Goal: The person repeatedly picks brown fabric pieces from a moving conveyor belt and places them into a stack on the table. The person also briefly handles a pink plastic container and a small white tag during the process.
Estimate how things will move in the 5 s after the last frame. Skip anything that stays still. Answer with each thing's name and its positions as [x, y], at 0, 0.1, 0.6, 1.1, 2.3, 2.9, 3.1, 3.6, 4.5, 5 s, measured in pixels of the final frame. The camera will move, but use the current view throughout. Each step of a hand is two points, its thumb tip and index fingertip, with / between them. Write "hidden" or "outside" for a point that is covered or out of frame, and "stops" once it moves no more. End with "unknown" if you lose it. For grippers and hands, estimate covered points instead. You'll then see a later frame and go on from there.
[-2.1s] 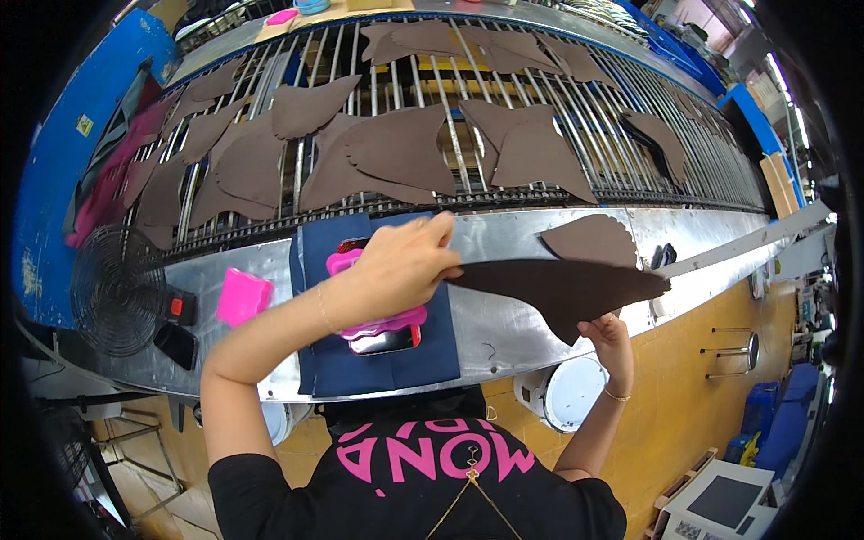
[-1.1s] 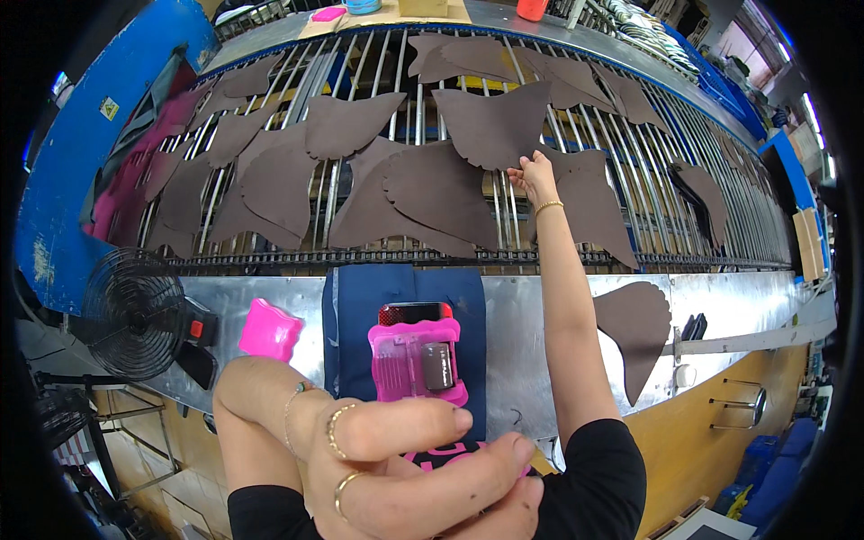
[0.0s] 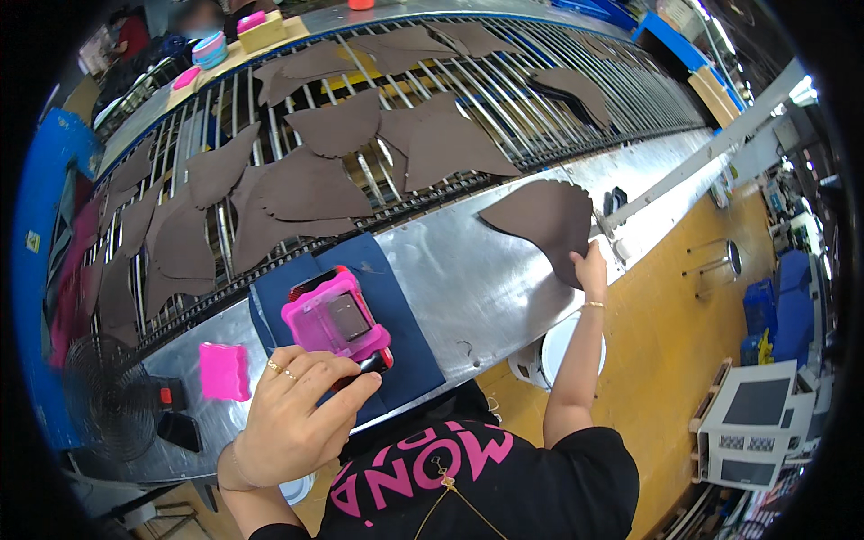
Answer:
brown scalloped fabric piece: [547, 220] [555, 217] [266, 204] [225, 310] [482, 158] [452, 120] [436, 127] [409, 121] stops
left hand: [349, 402]/[373, 378] [341, 396]/[361, 372] [239, 285]/[230, 260] [193, 379]/[195, 378] [506, 99]/[501, 96] [304, 149]/[302, 94] [300, 183]/[296, 135] [363, 188]/[364, 186] [374, 183]/[374, 193] [371, 184]/[369, 200]
right hand: [577, 252]/[590, 244] [593, 242]/[598, 231] [430, 242]/[437, 213] [361, 300]/[350, 290] [521, 167]/[529, 178] [454, 155]/[464, 149] [448, 151]/[443, 161] [440, 196]/[442, 209] [430, 207]/[434, 218] [429, 210]/[432, 219]

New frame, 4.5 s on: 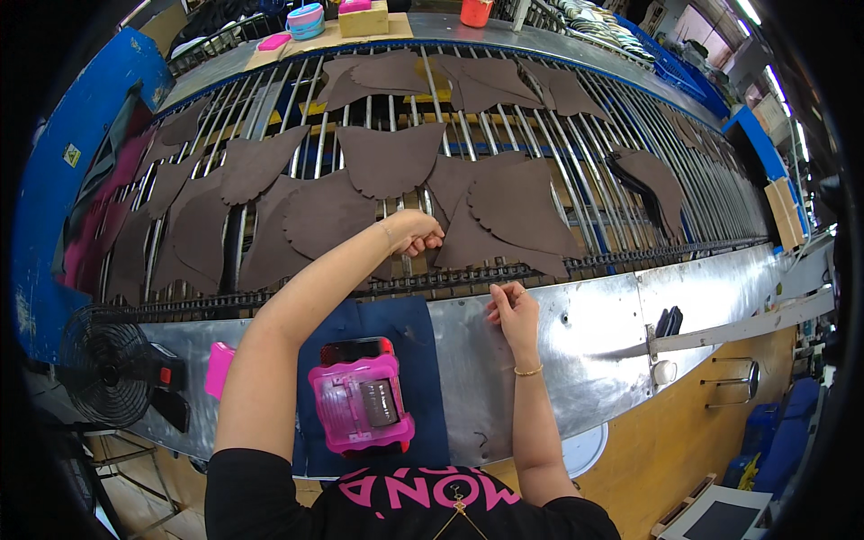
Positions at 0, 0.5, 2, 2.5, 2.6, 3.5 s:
small white tag: hidden hidden [442, 259] [416, 236] [406, 219] [435, 193]
left hand: [442, 233]/[440, 244] [440, 234]/[432, 250] [426, 245]/[426, 231] [410, 227]/[408, 218] [397, 204]/[396, 196] [407, 213]/[407, 170]

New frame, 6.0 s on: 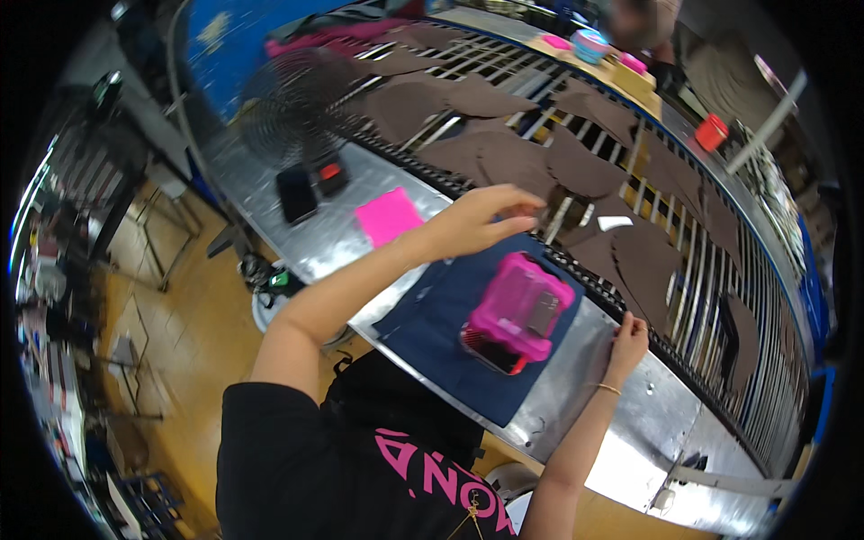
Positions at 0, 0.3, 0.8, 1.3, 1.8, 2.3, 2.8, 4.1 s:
dark water bottle with strap: [257, 273] [257, 273] [257, 273] [254, 276] [254, 280] [214, 291] [268, 435] [416, 498]
left hand: [533, 221]/[538, 199] [295, 306]/[298, 307] [256, 277]/[234, 278] [270, 284]/[260, 277] [264, 270]/[247, 261] [211, 293]/[198, 275] [249, 429]/[259, 409] [378, 517]/[444, 518]
right hand: [626, 307]/[620, 318] [632, 301]/[628, 312] [658, 318]/[651, 329] [653, 318]/[645, 332] [650, 332]/[642, 341] [672, 362]/[663, 366] [371, 502]/[385, 376] [372, 507]/[427, 445]

